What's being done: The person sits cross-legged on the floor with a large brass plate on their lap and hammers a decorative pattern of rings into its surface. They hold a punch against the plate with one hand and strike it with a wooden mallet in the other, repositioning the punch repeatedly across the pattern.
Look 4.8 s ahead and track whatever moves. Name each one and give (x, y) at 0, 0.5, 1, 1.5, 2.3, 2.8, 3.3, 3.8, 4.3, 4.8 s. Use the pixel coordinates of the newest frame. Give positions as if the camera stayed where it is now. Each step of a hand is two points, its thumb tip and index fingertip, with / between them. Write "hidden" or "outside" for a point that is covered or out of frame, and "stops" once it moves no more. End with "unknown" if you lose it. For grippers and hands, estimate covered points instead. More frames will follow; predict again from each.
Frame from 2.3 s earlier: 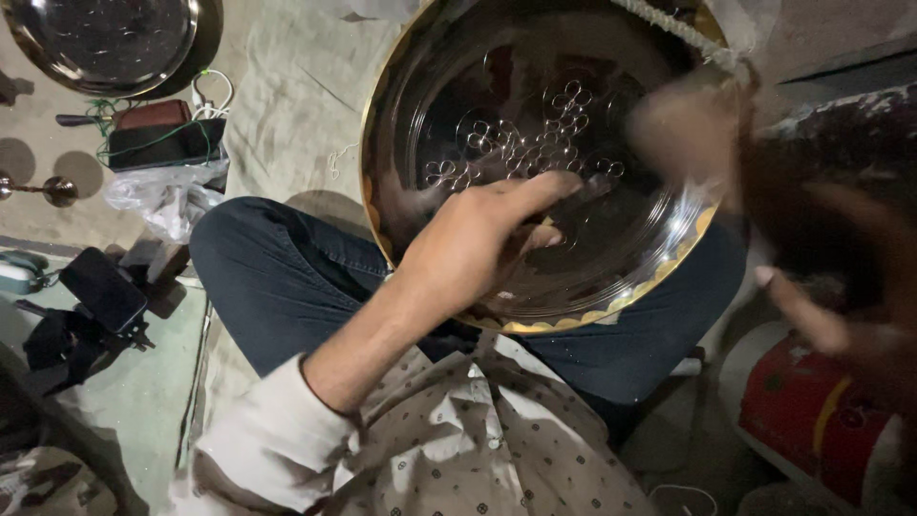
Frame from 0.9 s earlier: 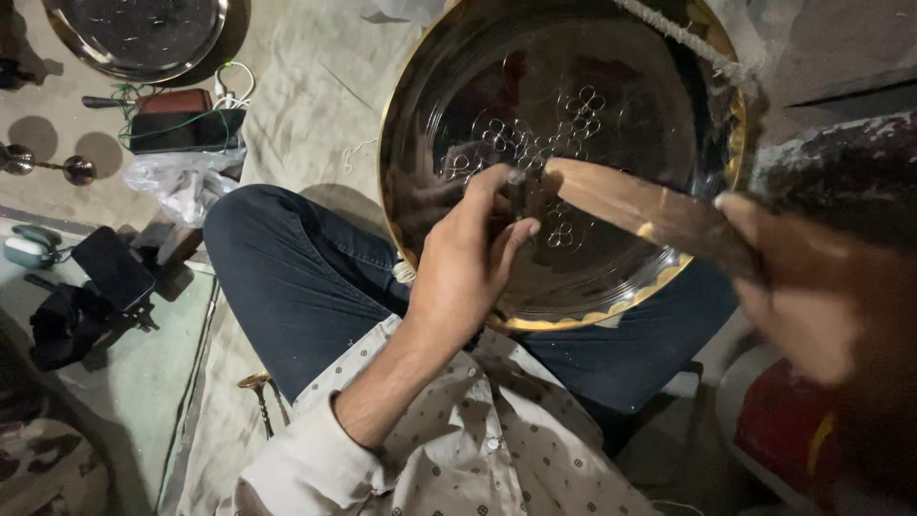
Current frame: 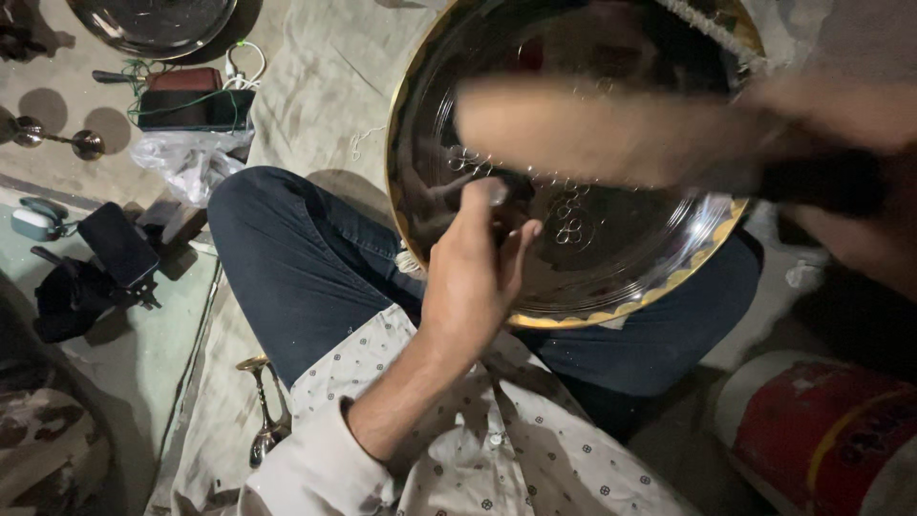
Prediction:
wooden mallet: (659, 143) (633, 111) (692, 171) (756, 221) (742, 372) (699, 283) (702, 203) (785, 132) (695, 186) (818, 156)
small metal punch: (497, 204) (487, 209) (513, 228) (612, 224) (611, 294) (556, 203) (544, 212) (537, 206) (526, 209) (570, 202)
left hand: (531, 224)/(501, 189) (528, 229)/(489, 199) (549, 230)/(540, 183) (553, 259)/(614, 215) (561, 280)/(621, 281) (552, 247)/(556, 184) (555, 242)/(564, 188) (546, 239)/(543, 188) (546, 238)/(536, 189) (557, 247)/(567, 189)
right hand: (753, 192)/(729, 129) (734, 195)/(699, 128) (771, 211)/(757, 153) (774, 331)/(808, 263) (670, 379)/(693, 382) (682, 349)/(725, 307) (775, 292)/(761, 252) (750, 231)/(764, 189) (776, 250)/(774, 188) (751, 267)/(776, 241)

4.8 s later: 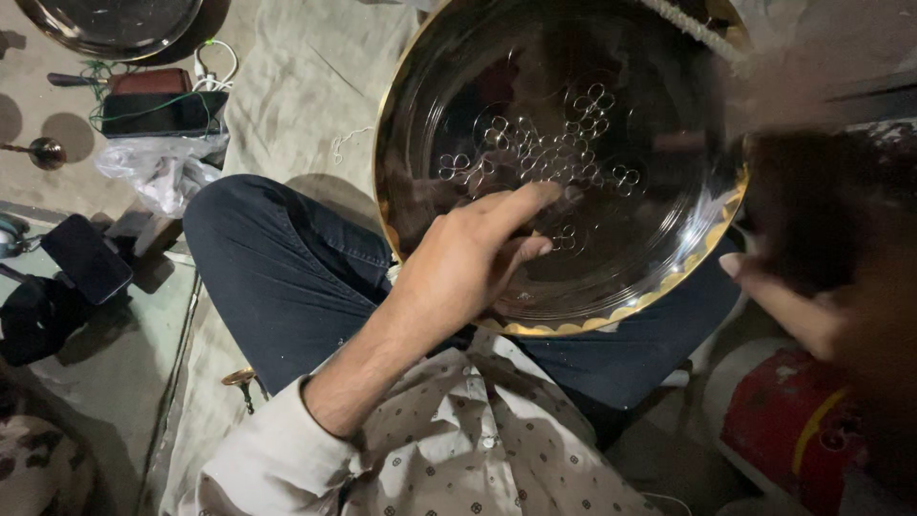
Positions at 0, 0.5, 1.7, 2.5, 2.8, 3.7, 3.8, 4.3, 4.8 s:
wooden mallet: (802, 151) (762, 207) (542, 369) (542, 369) (542, 369) (757, 294) (883, 288) (684, 221) (731, 178)
small metal punch: (559, 201) (577, 218) (369, 170) (320, 162) (385, 195) (593, 227) (595, 227) (527, 218) (539, 215)
left hand: (548, 246)/(556, 188) (552, 249)/(578, 200) (388, 154)/(374, 102) (342, 136)/(334, 69) (376, 224)/(386, 179) (565, 257)/(600, 211) (566, 257)/(599, 210) (541, 241)/(529, 212) (543, 242)/(546, 202)
right hand: (733, 257)/(756, 230) (742, 293)/(783, 243) (702, 156)/(764, 100) (726, 246)/(759, 219) (604, 379)/(612, 363) (688, 373)/(719, 359) (698, 346)/(736, 324) (744, 300)/(786, 278) (759, 296)/(794, 273)

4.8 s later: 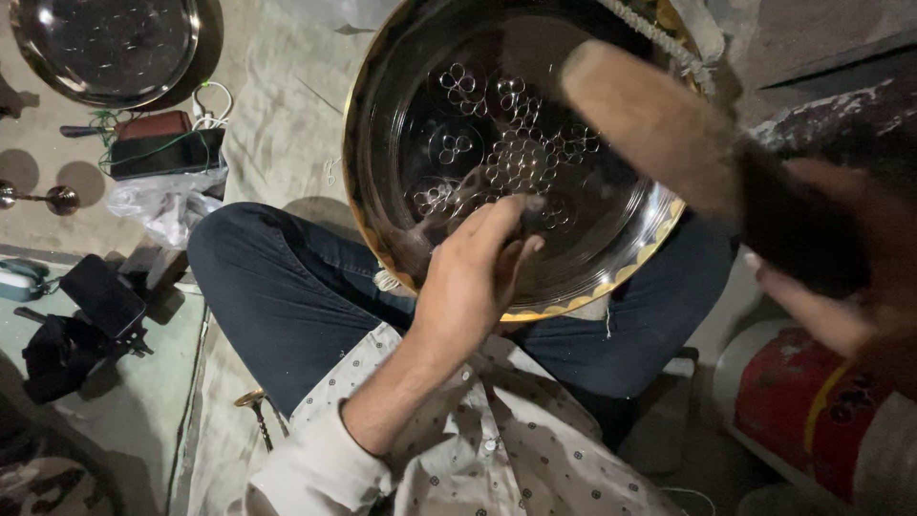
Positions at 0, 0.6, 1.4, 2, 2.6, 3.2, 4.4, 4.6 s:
wooden mallet: (716, 165) (726, 253) (683, 239) (799, 219) (690, 108) (575, 108) (576, 137) (586, 135)
small metal punch: (527, 216) (558, 207) (545, 203) (577, 213) (507, 191) (457, 207) (463, 220) (454, 219)
left hand: (535, 242)/(533, 203) (551, 238)/(563, 183) (536, 237)/(552, 187) (540, 240)/(581, 201) (513, 218)/(511, 177) (488, 225)/(457, 203) (497, 233)/(460, 216) (496, 225)/(458, 204)
right hand: (766, 281)/(799, 255) (663, 328)/(698, 295) (655, 314)/(677, 280) (711, 276)/(769, 231) (727, 210)/(740, 172) (708, 149)/(650, 76) (687, 151)/(653, 81) (707, 148)/(672, 80)

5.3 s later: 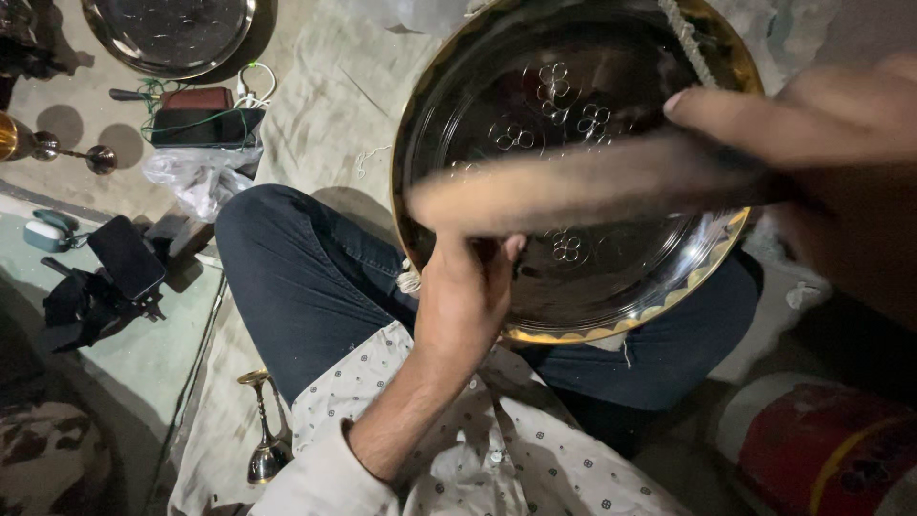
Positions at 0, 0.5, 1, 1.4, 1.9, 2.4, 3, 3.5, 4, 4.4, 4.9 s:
wooden mallet: (595, 186) (706, 112) (715, 212) (792, 223) (738, 343) (661, 366) (680, 357) (674, 308) (746, 272) (747, 267) (698, 254)
small metal punch: (483, 248) (520, 213) (553, 220) (560, 226) (595, 261) (598, 295) (593, 264) (565, 231) (547, 219) (559, 221) (567, 227)
left hand: (516, 241)/(484, 215) (530, 243)/(524, 197) (536, 256)/(560, 216) (534, 260)/(565, 215) (560, 282)/(605, 246) (551, 297)/(610, 288) (556, 266)/(607, 240) (541, 265)/(564, 214) (541, 257)/(562, 204) (540, 257)/(561, 208) (544, 257)/(570, 215)
right hand: (724, 184)/(679, 104) (767, 209)/(765, 145) (818, 236)/(871, 312) (749, 301)/(792, 269) (651, 403)/(687, 380) (624, 398)/(705, 390) (641, 403)/(688, 371) (658, 366)/(705, 315) (692, 349)/(737, 293) (692, 341)/(718, 325) (692, 325)/(726, 275)

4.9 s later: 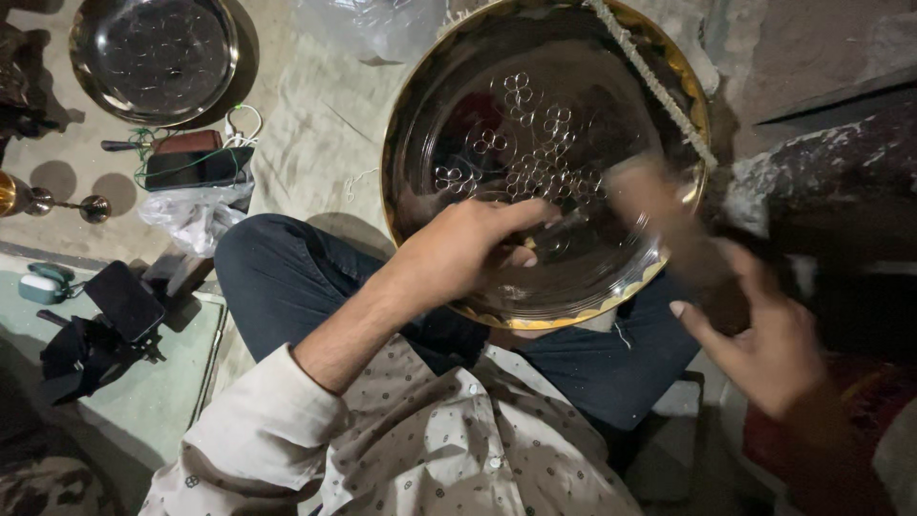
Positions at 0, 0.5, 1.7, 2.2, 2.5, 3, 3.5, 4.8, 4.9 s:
wooden mallet: (678, 244) (679, 179) (623, 100) (634, 194) (725, 173) (806, 251) (752, 312) (673, 391) (696, 414)
small metal punch: (552, 228) (512, 223) (475, 232) (501, 231) (529, 221) (556, 242) (582, 263) (585, 309) (588, 311)
left hand: (533, 259)/(553, 216) (522, 253)/(518, 215) (509, 250)/(470, 217) (519, 254)/(502, 211) (531, 257)/(538, 208) (540, 277)/(567, 226) (545, 284)/(598, 251) (543, 309)/(591, 307) (544, 308)/(592, 310)
right hand: (682, 312)/(707, 261) (708, 279)/(722, 245) (691, 195)/(665, 119) (713, 217)/(688, 148) (743, 286)/(747, 243) (749, 338)/(779, 297) (686, 378)/(724, 340) (602, 431)/(663, 403) (601, 428)/(639, 411)

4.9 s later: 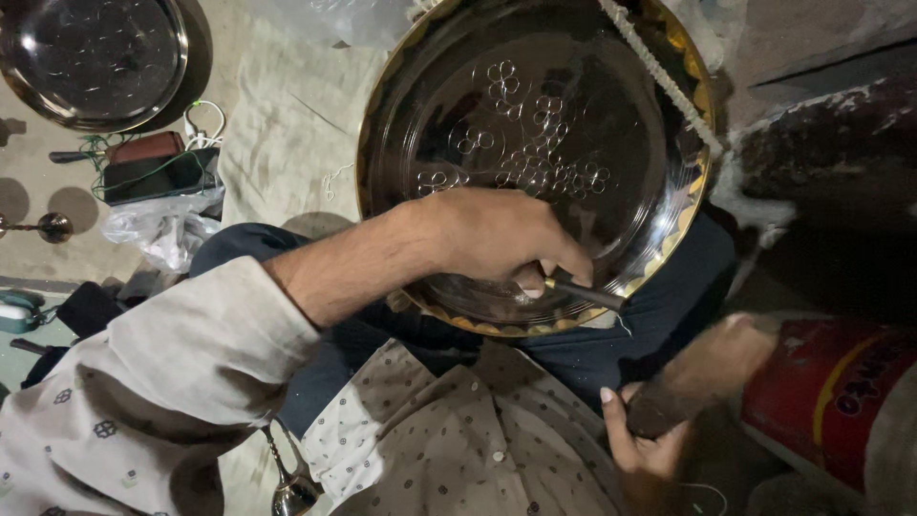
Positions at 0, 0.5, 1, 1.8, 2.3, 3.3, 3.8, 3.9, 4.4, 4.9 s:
wooden mallet: (695, 380) (670, 350) (713, 369) (767, 215) (634, 149) (784, 278) (673, 318) (754, 337) (685, 394) (694, 264)
small metal punch: (586, 292) (578, 259) (581, 276) (526, 216) (488, 202) (566, 240) (580, 263) (581, 271) (573, 306) (498, 199)
left hand: (542, 292)/(590, 291) (539, 282)/(591, 251) (534, 286)/(587, 272) (509, 249)/(526, 214) (500, 246)/(494, 209) (537, 267)/(568, 228) (539, 278)/(589, 247) (536, 281)/(595, 255) (524, 290)/(578, 298) (521, 230)/(496, 175)
right hand: (603, 401)/(639, 381) (616, 398)/(657, 369) (609, 391)/(669, 357) (693, 308)/(721, 284) (716, 215)/(690, 178) (678, 354)/(714, 317) (657, 373)/(701, 332) (650, 380)/(695, 352) (613, 389)/(675, 359) (643, 323)/(680, 279)

